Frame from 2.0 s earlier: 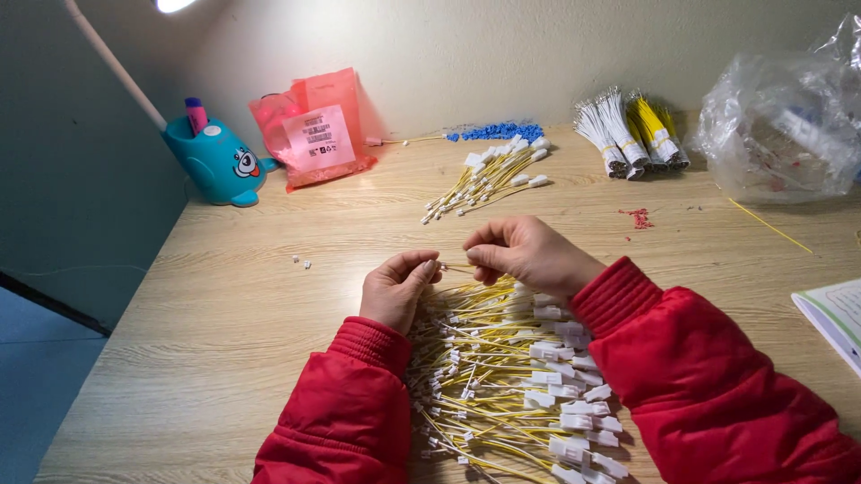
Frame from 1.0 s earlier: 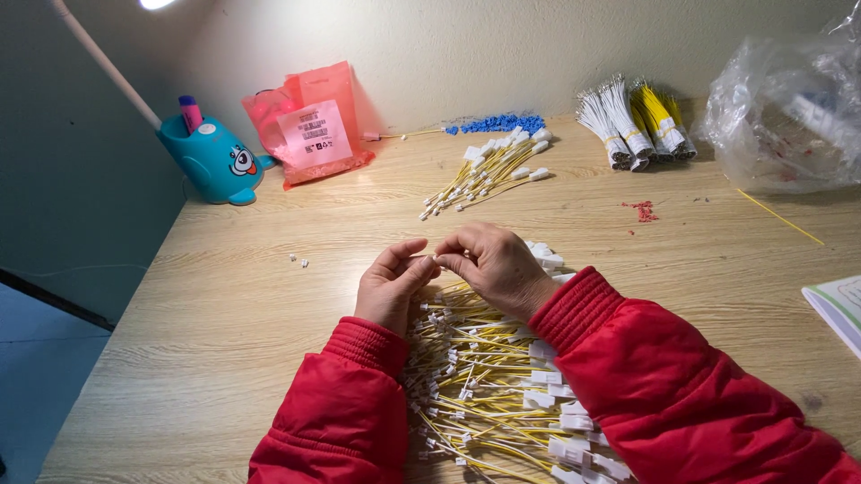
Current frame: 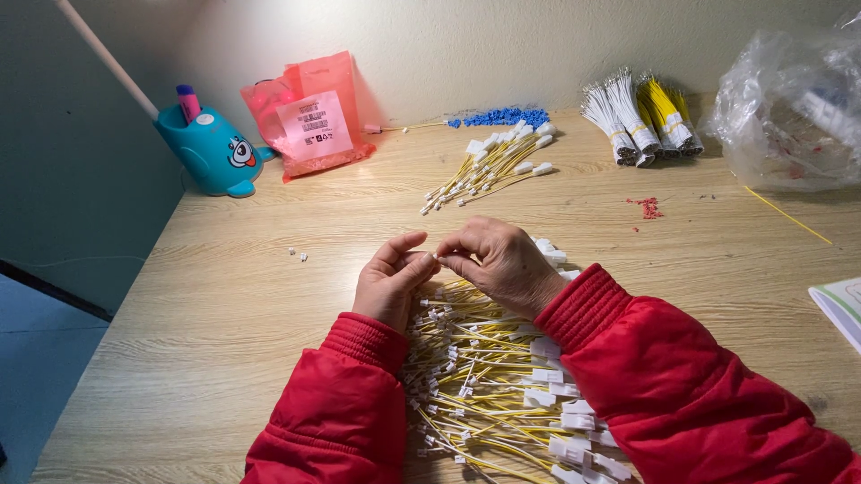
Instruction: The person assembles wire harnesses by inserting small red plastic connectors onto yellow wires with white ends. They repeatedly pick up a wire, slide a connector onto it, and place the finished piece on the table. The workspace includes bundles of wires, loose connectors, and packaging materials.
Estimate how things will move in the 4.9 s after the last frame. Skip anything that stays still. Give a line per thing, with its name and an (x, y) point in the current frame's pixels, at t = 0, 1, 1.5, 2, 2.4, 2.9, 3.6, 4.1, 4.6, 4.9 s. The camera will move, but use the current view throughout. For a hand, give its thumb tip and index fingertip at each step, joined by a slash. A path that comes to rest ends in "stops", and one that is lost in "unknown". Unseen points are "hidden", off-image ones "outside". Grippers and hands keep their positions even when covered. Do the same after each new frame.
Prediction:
yellow wire with white ends: (509, 184) (509, 184) (509, 184) (510, 183) (505, 191) (486, 236) (486, 239) (477, 239) stops
left hand: (431, 258)/(421, 237) (438, 261)/(425, 235) (444, 264)/(436, 235) (438, 259)/(444, 248) (439, 259)/(439, 239) (433, 251)/(431, 236) (420, 248)/(419, 246) (419, 249)/(416, 249) (426, 252)/(422, 245) (427, 251)/(423, 244)
right hand: (442, 258)/(436, 254) (453, 262)/(448, 257) (453, 265)/(448, 263) (545, 173)/(543, 154) (548, 191)/(547, 182) (541, 235)/(539, 229) (542, 223)/(535, 224) (677, 213)/(648, 213) (638, 226)/(635, 226) (635, 216)/(635, 224)

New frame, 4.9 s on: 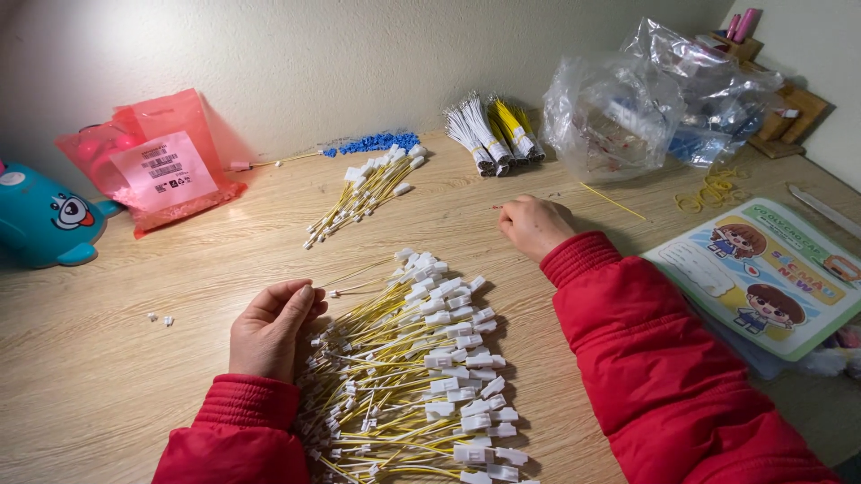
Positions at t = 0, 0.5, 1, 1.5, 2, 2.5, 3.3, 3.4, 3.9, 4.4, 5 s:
yellow wire with white ends: (362, 270) (362, 269) (352, 288) stops
left hand: (312, 290)/(308, 283) (318, 290)/(313, 281) (329, 288)/(328, 280) (338, 288)/(337, 285) (333, 291)/(336, 294) (326, 291)/(333, 288) stops
right hand: (504, 221)/(506, 227) (453, 235)/(451, 231) (342, 277)/(323, 259) (333, 287)/(299, 273) (332, 293)/(303, 286) (320, 297)/(312, 297) (322, 292)/(316, 291) (321, 294)/(312, 294) (316, 296)/(301, 304) stops

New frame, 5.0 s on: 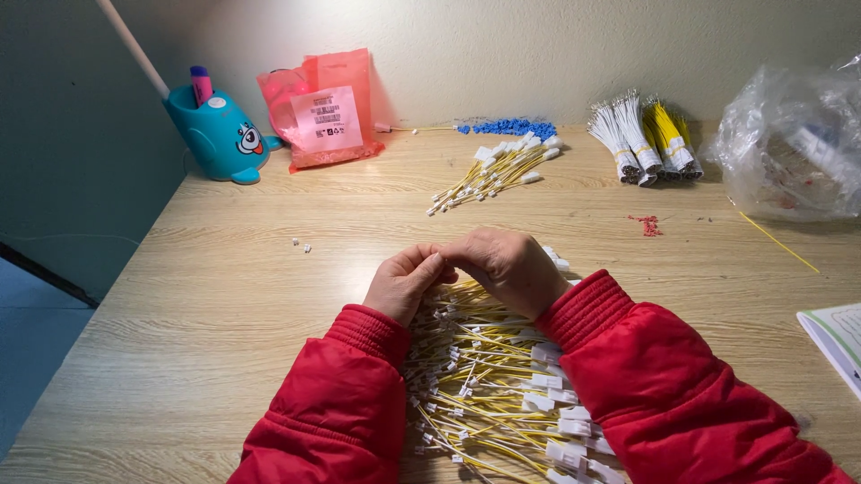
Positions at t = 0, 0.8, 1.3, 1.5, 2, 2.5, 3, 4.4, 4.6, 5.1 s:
yellow wire with white ends: hidden hidden hidden hidden hidden hidden hidden (497, 212) (494, 237) (489, 246)
left hand: (438, 258)/(443, 256) (437, 251)/(441, 245) (438, 250)/(444, 256) (439, 252)/(443, 260) (440, 253)/(445, 260) (440, 252)/(444, 259) (445, 255)/(448, 259) (433, 249)/(425, 232) (434, 251)/(431, 234) (435, 255)/(435, 246)
right hand: (448, 259)/(435, 264) (452, 250)/(448, 247) (447, 255)/(447, 256) (447, 257)/(447, 263) (450, 258)/(449, 256) (446, 261)/(443, 260) (463, 265)/(454, 260) (545, 217)/(541, 214) (550, 244)/(548, 244) (543, 247)/(536, 244)

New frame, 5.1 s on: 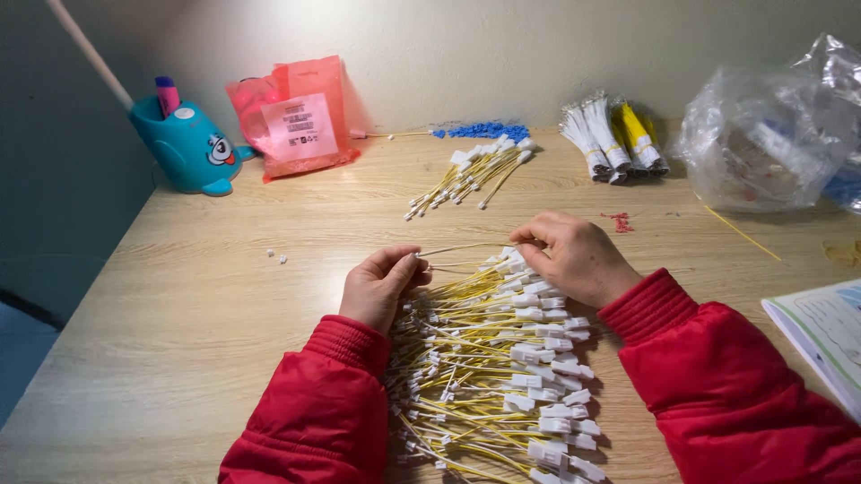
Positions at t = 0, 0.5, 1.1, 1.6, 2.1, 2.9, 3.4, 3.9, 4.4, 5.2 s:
right hand: (520, 245)/(514, 243) (652, 226)/(631, 230) (648, 230)/(622, 232) (613, 237)/(618, 236) (587, 229)/(591, 224) (492, 227)/(487, 222) (467, 233)/(474, 232) (481, 226)/(484, 225) (481, 207)/(480, 208) (478, 211)/(485, 211)

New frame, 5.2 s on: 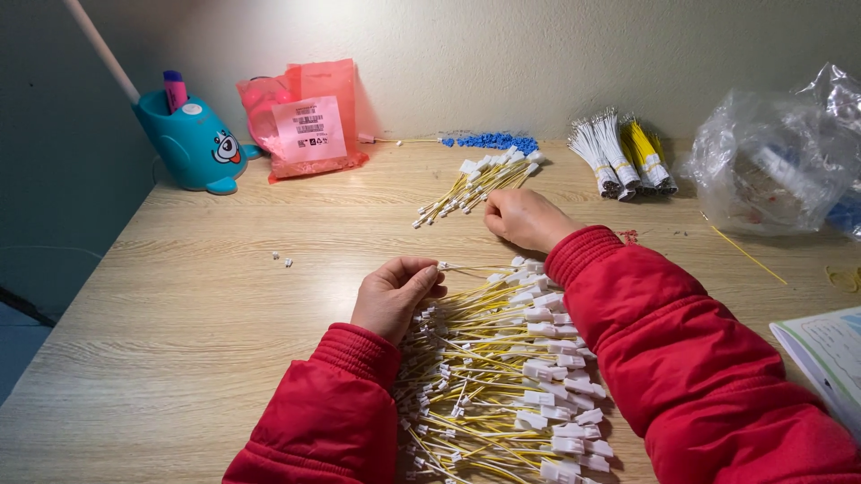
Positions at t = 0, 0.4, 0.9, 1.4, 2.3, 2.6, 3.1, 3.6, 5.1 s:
left hand: (436, 271)/(435, 264) (436, 271)/(435, 263) (433, 269)/(429, 263) (427, 268)/(419, 252) (431, 272)/(420, 254) (432, 273)/(424, 254) (433, 275)/(424, 252) stops
right hand: (487, 221)/(494, 222) (496, 218)/(498, 208) (459, 250)/(455, 249) (452, 272)/(448, 264) (435, 274)/(425, 255) (437, 274)/(419, 255) (439, 275)/(439, 269) (439, 274)/(441, 274) (438, 275)/(438, 276)

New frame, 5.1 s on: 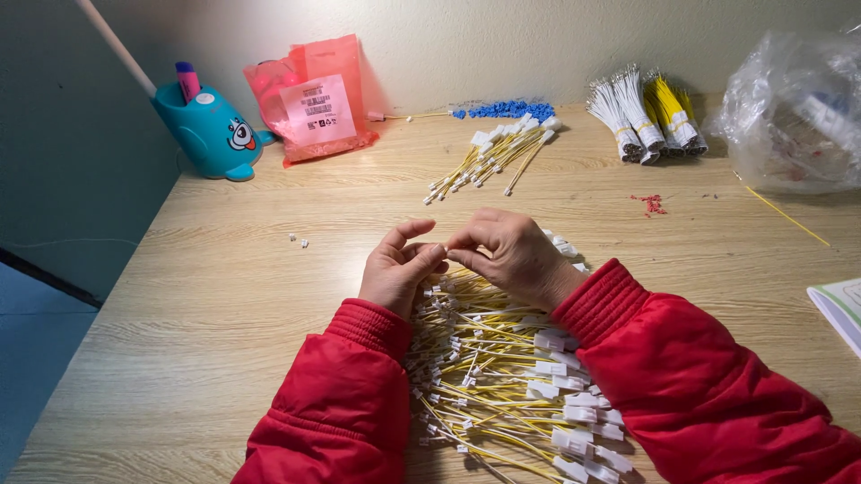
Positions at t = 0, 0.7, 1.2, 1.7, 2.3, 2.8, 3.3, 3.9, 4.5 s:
yellow wire with white ends: (526, 163) (526, 163) (527, 159) (545, 173) (499, 234) (498, 228) (501, 230) (502, 232) (496, 235)
left hand: (441, 250)/(430, 225) (446, 253)/(435, 229) (454, 256)/(453, 237) (453, 249)/(456, 237) (441, 243)/(439, 236) (437, 243)/(435, 237) (441, 246)/(438, 238) (443, 249)/(440, 241) (448, 246)/(445, 238)
right hand: (447, 249)/(447, 251) (460, 255)/(455, 254) (522, 188)/(516, 189) (511, 188)/(515, 187) (445, 232)/(456, 235) (658, 212)/(654, 208) (649, 213)/(643, 210) (636, 208)/(637, 214) (510, 216)/(503, 211)

